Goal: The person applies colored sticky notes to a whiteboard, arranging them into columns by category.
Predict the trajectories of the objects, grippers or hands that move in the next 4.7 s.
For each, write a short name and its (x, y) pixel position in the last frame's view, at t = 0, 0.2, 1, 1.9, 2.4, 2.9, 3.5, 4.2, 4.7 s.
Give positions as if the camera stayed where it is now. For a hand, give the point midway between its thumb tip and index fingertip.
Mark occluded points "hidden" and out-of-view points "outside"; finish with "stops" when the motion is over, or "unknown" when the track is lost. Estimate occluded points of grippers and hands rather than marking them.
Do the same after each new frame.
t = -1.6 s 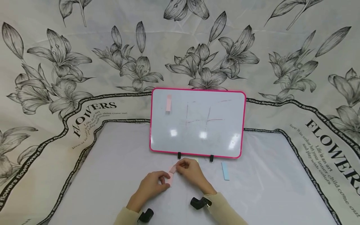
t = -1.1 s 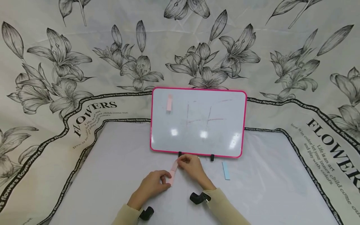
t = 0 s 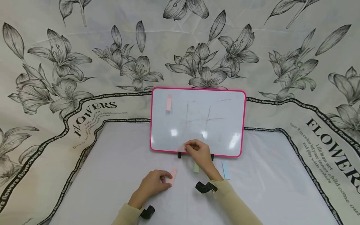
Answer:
pink sticky note strip: (182, 149) (181, 145) (176, 132) (178, 142) (176, 145) (175, 143) (173, 147) (171, 140) (169, 129)
left hand: (177, 182) (178, 181) (177, 180) (167, 159) (171, 143) (176, 141) (175, 140) (175, 134) (175, 122)
right hand: (191, 145) (191, 142) (186, 135) (189, 146) (186, 148) (185, 148) (184, 150) (180, 145) (176, 135)

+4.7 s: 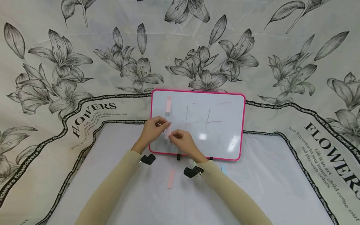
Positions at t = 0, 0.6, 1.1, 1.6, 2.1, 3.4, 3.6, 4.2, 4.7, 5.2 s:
pink sticky note strip: (168, 131) (167, 123) stops
left hand: (175, 124) (172, 116) (172, 115) (173, 115) (174, 116) (174, 115) (174, 115) (173, 114) stops
right hand: (175, 137) (174, 130) stops

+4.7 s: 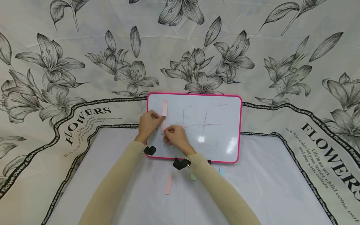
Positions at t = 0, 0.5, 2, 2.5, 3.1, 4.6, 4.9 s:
left hand: (168, 117) (166, 117) (167, 118) (166, 124) (169, 123) (164, 149) (167, 162)
right hand: (170, 132) (170, 132) (170, 132) (170, 132) (170, 132) (180, 147) (191, 159)

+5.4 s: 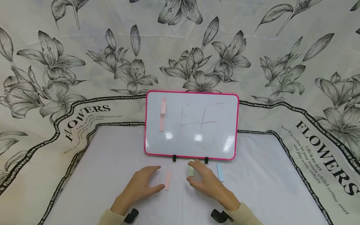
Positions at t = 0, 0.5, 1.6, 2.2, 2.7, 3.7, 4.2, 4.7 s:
left hand: (168, 176) (163, 184) (160, 186) (160, 186) (167, 184) (172, 184) stops
right hand: (193, 171) (180, 179) (171, 183) (173, 182) (176, 180) (176, 179) (176, 178) (179, 173)

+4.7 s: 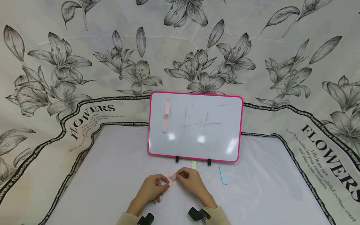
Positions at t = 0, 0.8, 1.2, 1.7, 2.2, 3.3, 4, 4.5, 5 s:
pink sticky note strip: (173, 176) (178, 170) (181, 166) (185, 155) (183, 157) (175, 164) (171, 164) (170, 160) (167, 155)
left hand: (175, 184) (176, 185) (176, 185) (176, 186) (166, 178) (175, 163) (170, 158) (169, 154) (170, 148)
right hand: (182, 174) (188, 163) (191, 159) (195, 154) (194, 156) (187, 163) (183, 167) (180, 161) (176, 161)

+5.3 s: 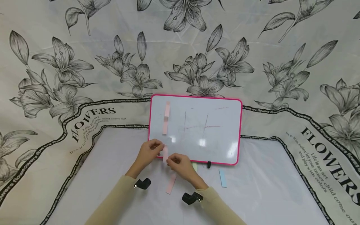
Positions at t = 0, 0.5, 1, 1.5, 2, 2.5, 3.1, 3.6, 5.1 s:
pink sticky note strip: (165, 154) (163, 148) (163, 145) stops
left hand: (170, 145) (169, 140) (168, 138) (168, 137) (168, 136) (169, 136) (169, 137) (168, 139) (170, 141)
right hand: (172, 160) (169, 154) (169, 151) stops

